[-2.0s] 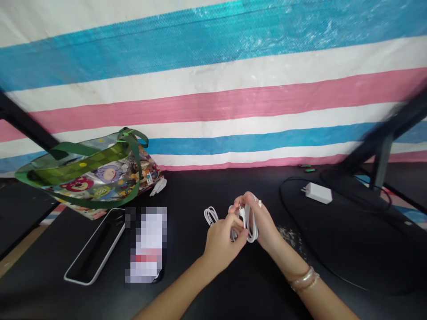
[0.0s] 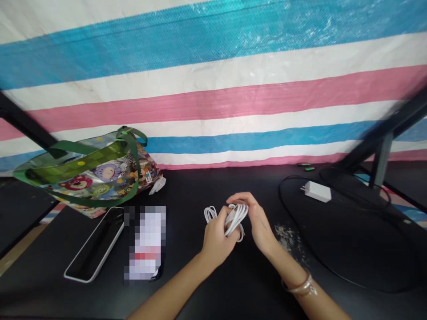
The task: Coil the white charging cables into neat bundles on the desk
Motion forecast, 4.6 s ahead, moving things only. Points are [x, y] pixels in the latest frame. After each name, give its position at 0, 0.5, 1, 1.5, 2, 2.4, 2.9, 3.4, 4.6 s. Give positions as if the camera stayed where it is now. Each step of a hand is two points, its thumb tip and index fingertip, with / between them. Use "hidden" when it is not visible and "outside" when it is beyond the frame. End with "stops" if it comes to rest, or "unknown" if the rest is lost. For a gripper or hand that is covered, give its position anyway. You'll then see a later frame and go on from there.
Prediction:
white charging cable: [235, 218] [210, 201] [206, 199] [213, 202] [214, 202] [220, 205] stops
black twist tie: hidden hidden hidden hidden hidden [238, 197] [221, 208] [221, 205] [224, 203]
left hand: [232, 226]/[235, 221] [215, 206]/[214, 205] [212, 206]/[211, 203] [216, 207]/[217, 207] [219, 205]/[218, 206] [219, 211]/[222, 207] [220, 212]/[222, 206] [222, 209]/[221, 206] [223, 210]/[221, 200]
right hand: [254, 203]/[229, 202] [241, 194]/[242, 194] [240, 200]/[240, 202] [241, 200]/[239, 203] [244, 193]/[240, 196] [243, 194]/[240, 195] [225, 209]/[220, 215] [224, 208]/[222, 209] [227, 209]/[228, 205]

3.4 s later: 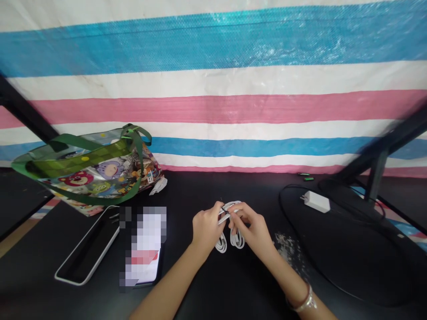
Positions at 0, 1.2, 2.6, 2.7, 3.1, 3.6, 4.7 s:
left hand: [224, 214]/[223, 210] [225, 214]/[223, 204] [224, 215]/[222, 195] [224, 215]/[222, 193] [224, 215]/[228, 202] [219, 215]/[225, 205] [230, 216]/[235, 208]

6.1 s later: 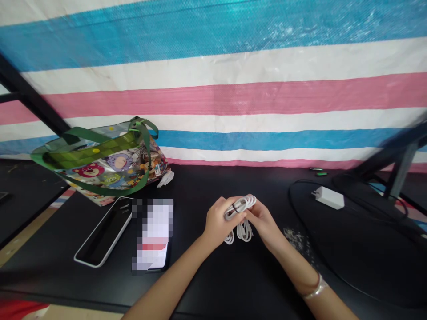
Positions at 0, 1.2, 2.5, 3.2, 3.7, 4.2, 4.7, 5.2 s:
white charging cable: [238, 207] [233, 199] [234, 203] [237, 207] [242, 203] [242, 205] [239, 203] [242, 199]
black twist tie: [236, 208] [239, 203] [241, 203] [241, 200] [242, 198] [240, 200] [242, 201] [244, 198]
left hand: [241, 212]/[243, 199] [238, 206]/[238, 199] [236, 208]/[235, 199] [227, 206]/[243, 208] [237, 210]/[239, 209] [251, 216]/[243, 214] [237, 207]/[241, 212] [235, 203]/[239, 198]
right hand: [239, 207]/[240, 208] [237, 204]/[242, 204] [239, 204]/[238, 207] [238, 201]/[240, 211] [242, 202]/[246, 205] [243, 209]/[243, 206] [244, 203]/[244, 207] [248, 200]/[248, 204]

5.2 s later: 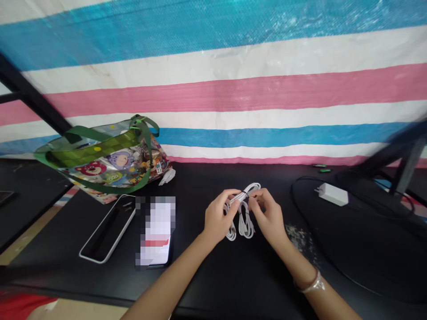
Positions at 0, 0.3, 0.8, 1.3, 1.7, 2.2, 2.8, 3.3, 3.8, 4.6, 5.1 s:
white charging cable: [244, 196] [248, 195] [248, 194] [246, 195] [245, 197] [240, 209] [238, 207] [232, 201] [245, 199] [242, 202] [243, 203]
black twist tie: [246, 195] [250, 195] [250, 196] [246, 197] [242, 199] [237, 202] [236, 205] [239, 203] [248, 199] stops
left hand: [236, 200]/[240, 195] [247, 202]/[249, 198] [248, 209]/[248, 196] [241, 209]/[245, 203] [236, 205]/[243, 197] [229, 202]/[242, 195] [226, 202]/[234, 188] [223, 195]/[236, 192] [234, 205]/[251, 218] [249, 205]/[237, 204] [247, 200]/[248, 205]
right hand: [249, 197]/[250, 200] [252, 197]/[253, 201] [252, 196]/[253, 200] [250, 197]/[251, 201] [247, 197]/[244, 204] [239, 204]/[241, 210] [240, 201]/[241, 209] [237, 202]/[240, 208] [246, 197]/[247, 201] [243, 199]/[244, 204] [243, 201]/[243, 204]

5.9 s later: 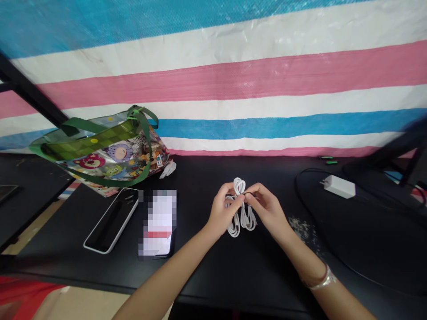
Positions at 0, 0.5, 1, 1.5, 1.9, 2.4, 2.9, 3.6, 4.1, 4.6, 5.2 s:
white charging cable: [239, 188] [239, 195] [244, 202] [242, 200] [240, 197] [240, 196] [243, 204] [261, 194] [262, 217] [261, 223] [261, 223]
black twist tie: [244, 193] hidden hidden hidden hidden hidden hidden [264, 191] [262, 213] [260, 219] [260, 219]
left hand: [242, 197]/[239, 193] [240, 198]/[242, 194] [239, 197]/[246, 199] [238, 199]/[245, 198] [238, 198]/[242, 197] [237, 198]/[242, 197] [238, 202]/[247, 203] [234, 204]/[253, 209] [236, 206]/[248, 220] [233, 204]/[247, 214] [233, 195]/[243, 188]
right hand: [241, 193]/[244, 198] [243, 193]/[245, 200] [243, 193]/[245, 201] [242, 193]/[244, 200] [240, 194]/[243, 199] [247, 189]/[245, 199] [241, 195]/[249, 195] [263, 189]/[268, 190] [261, 215]/[264, 214] [262, 186]/[266, 185] [263, 183]/[264, 184]

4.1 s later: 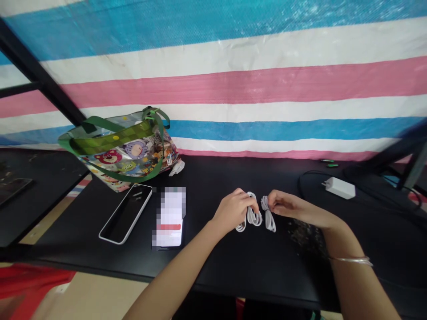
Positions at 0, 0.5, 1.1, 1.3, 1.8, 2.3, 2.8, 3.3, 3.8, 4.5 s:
left hand: [243, 203]/[255, 215] [241, 201]/[254, 210] [241, 192]/[250, 186] [250, 201]/[257, 195] [247, 196]/[256, 197] [251, 197]/[256, 201] [274, 236]/[282, 233] [269, 232]/[267, 229] [269, 232]/[263, 226] [267, 230]/[261, 225]
right hand: [269, 208]/[271, 209] [269, 183]/[272, 183] [270, 181]/[270, 182] [266, 181]/[265, 183] [263, 184]/[259, 185] [263, 186]/[257, 187] [258, 192]/[253, 191] [255, 193]/[254, 197] [255, 192]/[252, 195] [255, 192]/[249, 181]

